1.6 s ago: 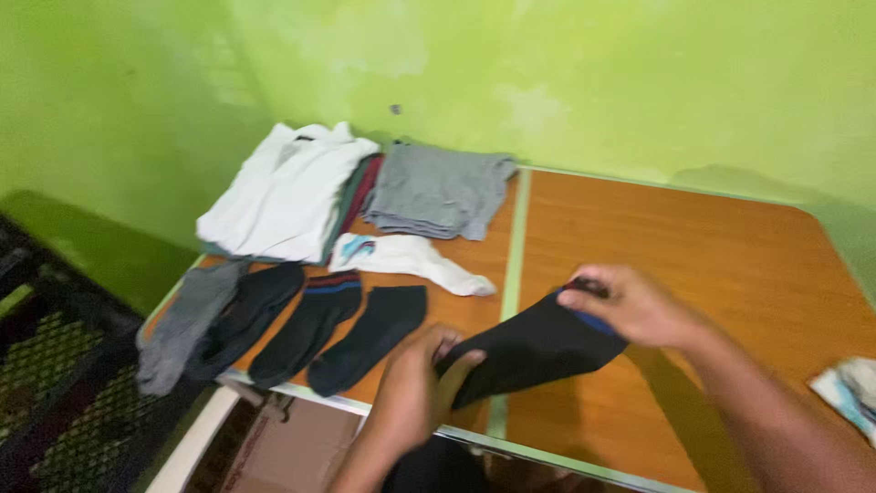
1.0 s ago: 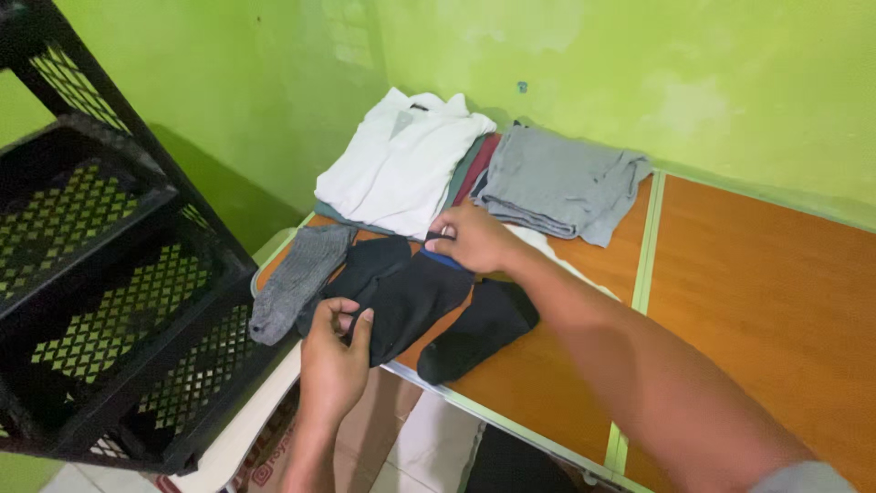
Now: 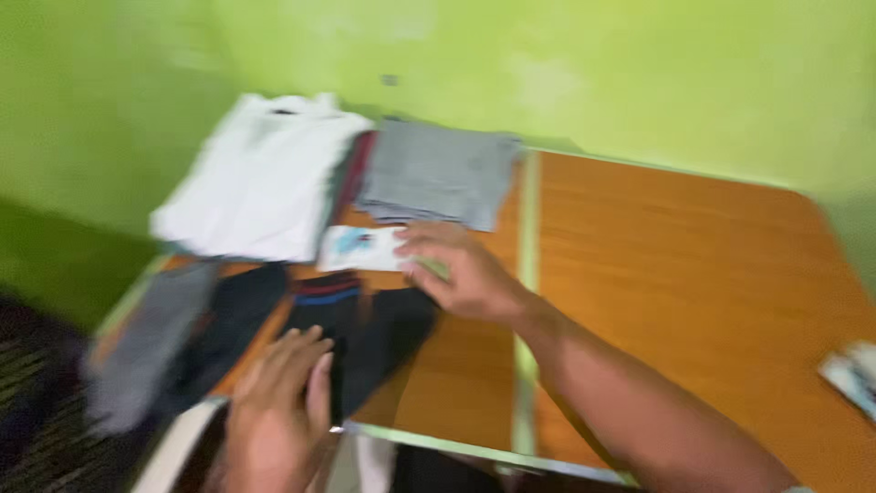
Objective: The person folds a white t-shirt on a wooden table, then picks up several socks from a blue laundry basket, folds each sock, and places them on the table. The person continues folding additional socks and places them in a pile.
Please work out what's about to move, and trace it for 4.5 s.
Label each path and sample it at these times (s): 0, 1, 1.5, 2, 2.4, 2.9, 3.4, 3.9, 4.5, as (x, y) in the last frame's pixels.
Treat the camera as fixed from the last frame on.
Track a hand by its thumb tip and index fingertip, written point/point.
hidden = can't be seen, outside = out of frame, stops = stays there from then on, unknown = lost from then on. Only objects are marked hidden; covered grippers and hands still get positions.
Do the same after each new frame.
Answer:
white sock with turquoise logo: (853, 377) (853, 362) (867, 311) (618, 211) (469, 249) (450, 311) (435, 305) (488, 299) (435, 262)
left hand: (332, 361)/(331, 341) (827, 336)/(800, 325) (796, 236)/(795, 245) (627, 137)/(621, 142) (464, 129)/(452, 101) (371, 249)/(380, 231) (436, 260)/(405, 262) (482, 389)/(473, 343) (390, 187)/(387, 187)
right hand: (416, 271)/(405, 255) outside outside (676, 273)/(672, 250) (503, 244)/(494, 230) (471, 295)/(471, 285) (475, 249)/(459, 220) (492, 200)/(499, 181) (450, 356)/(431, 331)

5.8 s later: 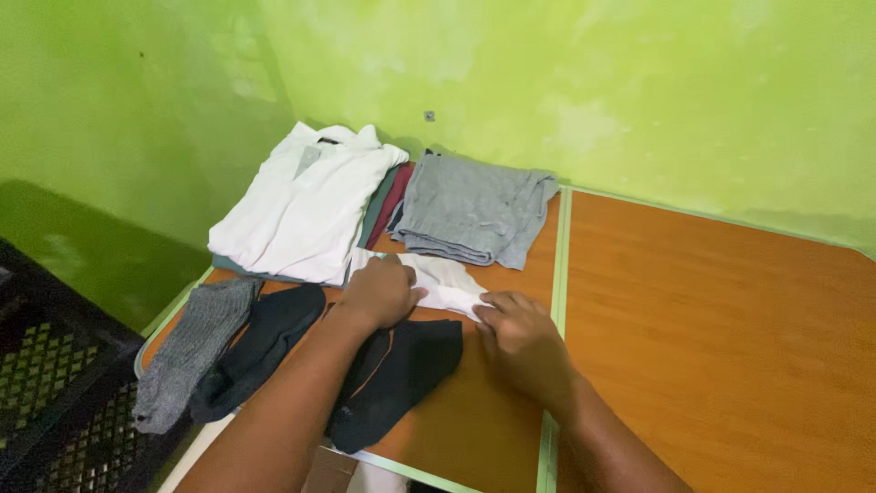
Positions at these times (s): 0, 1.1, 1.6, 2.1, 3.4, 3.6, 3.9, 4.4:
white sock with turquoise logo: (441, 285) (467, 300) (543, 285) hidden hidden hidden hidden hidden
left hand: (423, 294)/(412, 286) (457, 286)/(440, 273) (755, 412)/(762, 371) outside outside outside outside outside
right hand: (481, 325)/(478, 311) (482, 344)/(478, 321) (761, 434)/(767, 413) outside outside outside outside outside

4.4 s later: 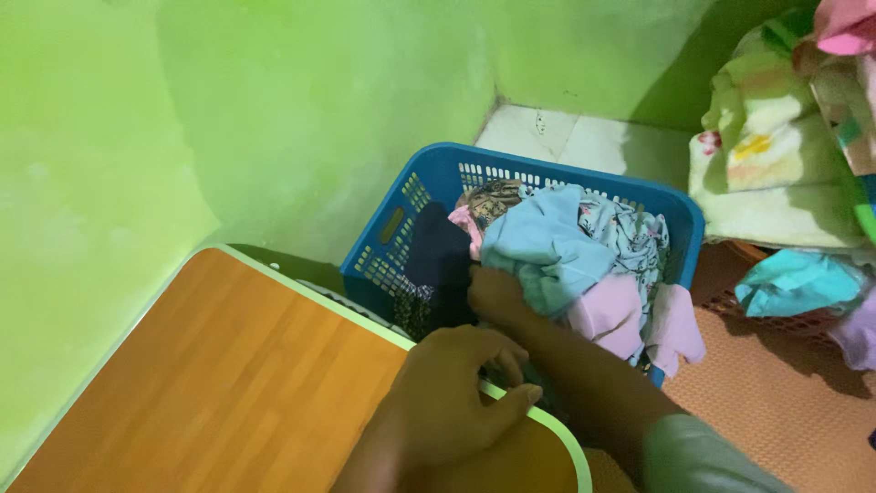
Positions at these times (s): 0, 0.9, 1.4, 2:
black garment: (439, 257) (513, 258) (519, 164) (461, 210)
left hand: (532, 396)/(510, 393) (504, 336)/(452, 279) (426, 214)/(420, 194) (319, 64)/(361, 87)
right hand: (471, 284)/(475, 275) (522, 176)/(518, 172) outside (620, 231)/(595, 230)

